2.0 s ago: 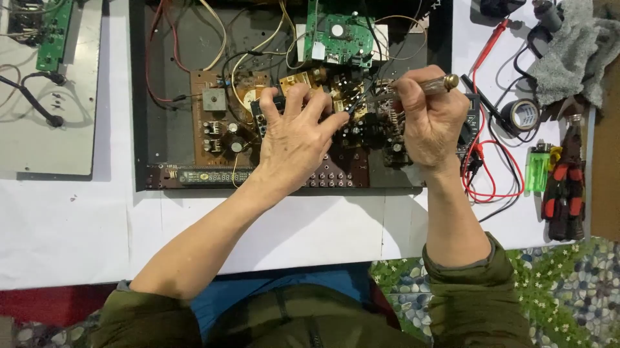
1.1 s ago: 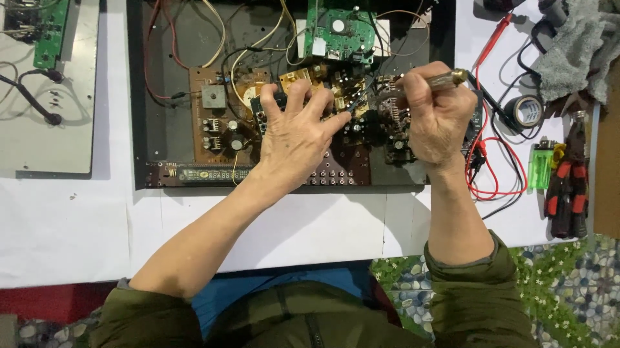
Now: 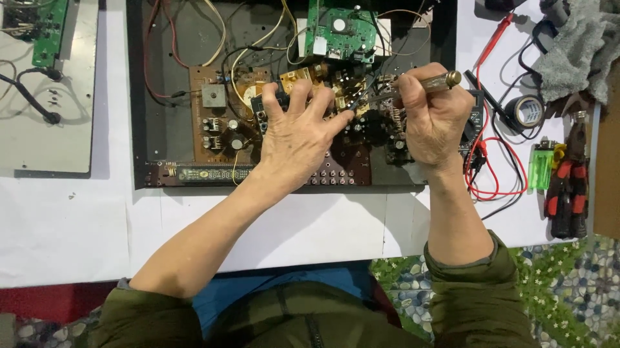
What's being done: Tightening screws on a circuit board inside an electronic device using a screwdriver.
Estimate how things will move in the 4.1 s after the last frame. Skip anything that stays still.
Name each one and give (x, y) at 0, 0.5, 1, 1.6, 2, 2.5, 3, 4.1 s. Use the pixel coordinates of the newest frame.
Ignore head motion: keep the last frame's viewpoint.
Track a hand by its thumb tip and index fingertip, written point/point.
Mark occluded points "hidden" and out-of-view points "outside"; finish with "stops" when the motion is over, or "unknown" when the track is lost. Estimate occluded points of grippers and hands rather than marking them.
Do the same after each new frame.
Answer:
clear-handled screwdriver with brass cap: (412, 89) (436, 86) (420, 85) (417, 86) (420, 85) (420, 83) (420, 83) (372, 95)
left hand: (307, 127)/(342, 114) (304, 129)/(348, 110) (306, 127)/(349, 111) (306, 127)/(348, 110) (304, 127)/(346, 112) (307, 127)/(347, 111) (306, 127)/(347, 111) (326, 131)/(337, 121)
right hand: (406, 76)/(399, 91) (434, 72)/(418, 87) (416, 70)/(412, 85) (414, 71)/(409, 84) (418, 70)/(410, 85) (415, 70)/(411, 84) (416, 69)/(410, 86) (400, 115)/(379, 86)

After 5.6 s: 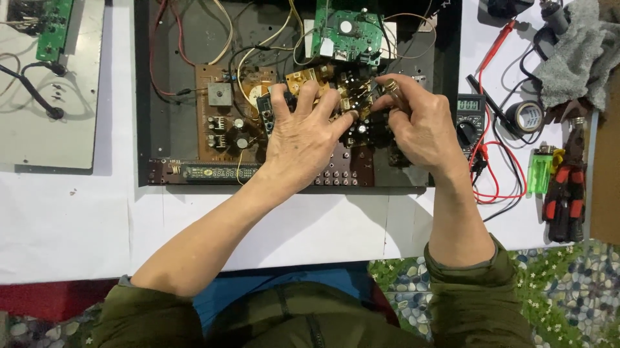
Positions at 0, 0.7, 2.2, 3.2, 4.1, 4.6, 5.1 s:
clear-handled screwdriver with brass cap: (379, 98) (379, 97) (399, 103) (388, 107) stops
left hand: (329, 132)/(341, 120) (327, 132)/(342, 119) (319, 133)/(332, 123) (320, 132)/(324, 124) stops
right hand: (400, 115)/(377, 83) (397, 113)/(376, 81) (409, 89)/(394, 95) (389, 94)/(380, 98) (394, 91)/(386, 100) stops

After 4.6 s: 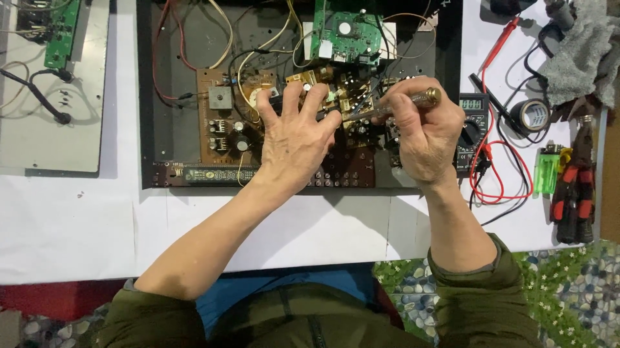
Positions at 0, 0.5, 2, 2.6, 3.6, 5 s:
right hand: (395, 90)/(388, 101) (392, 90)/(385, 100) (394, 91)/(385, 100) (414, 87)/(405, 98) (402, 89)/(394, 100) (401, 89)/(395, 102)

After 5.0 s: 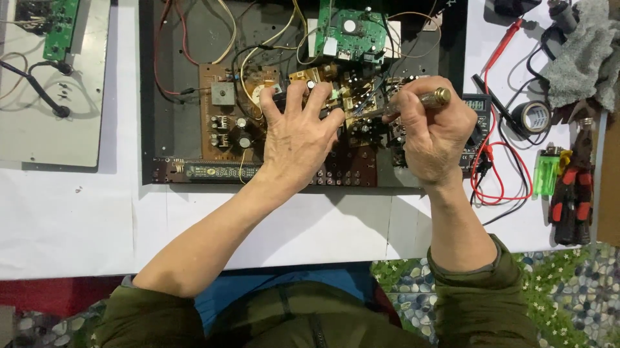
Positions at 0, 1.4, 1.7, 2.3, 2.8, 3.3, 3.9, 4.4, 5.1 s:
clear-handled screwdriver with brass cap: (400, 107) (409, 103) (411, 109) (391, 103) (394, 102) (392, 102) (397, 101) (393, 105) (430, 92)
left hand: (328, 128)/(326, 126) (328, 131)/(327, 125) (325, 130)/(330, 120) (321, 127)/(325, 122) (319, 127)/(324, 119) (321, 128)/(326, 117) (320, 126)/(325, 116) (320, 126)/(325, 115) (317, 123)/(326, 117)
right hand: (406, 88)/(400, 101) (421, 86)/(409, 97) (429, 88)/(415, 97) (397, 85)/(391, 92) (399, 83)/(392, 93) (399, 82)/(392, 92) (404, 80)/(395, 92) (398, 87)/(391, 100) (456, 71)/(435, 79)

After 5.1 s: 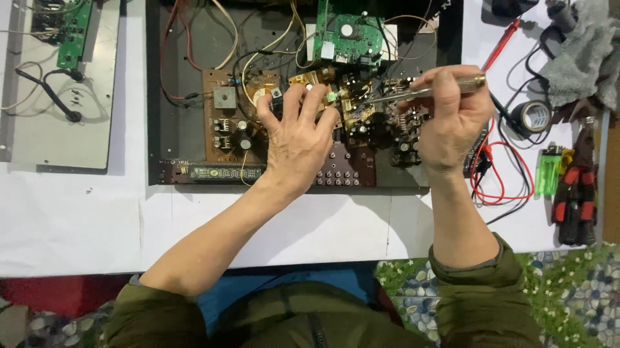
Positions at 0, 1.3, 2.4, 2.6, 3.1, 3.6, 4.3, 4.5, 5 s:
clear-handled screwdriver with brass cap: (424, 93) (423, 93) (420, 99) (420, 99) (400, 113) (420, 107) (394, 113) (388, 114) (386, 113)
right hand: (449, 72)/(429, 80) (442, 71)/(429, 85) (437, 79)/(425, 91) (441, 78)/(427, 89) (405, 93)/(401, 105) (431, 90)/(421, 101) (408, 96)/(397, 107) (398, 97)/(391, 106) (391, 93)/(385, 104)

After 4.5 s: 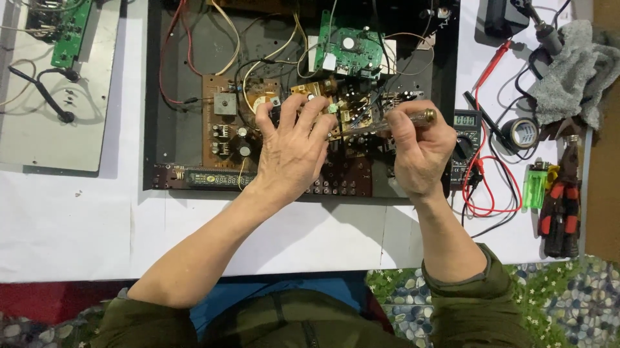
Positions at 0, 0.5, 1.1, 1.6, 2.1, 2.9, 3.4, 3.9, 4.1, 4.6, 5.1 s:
right hand: (397, 110)/(390, 118) (391, 106)/(385, 116) (391, 106)/(386, 116) (390, 105)/(385, 116) (390, 103)/(383, 117) (398, 98)/(390, 109) (398, 98)/(389, 111) (398, 95)/(390, 108) (399, 95)/(391, 108) (397, 98)/(390, 112) (393, 99)/(385, 110)

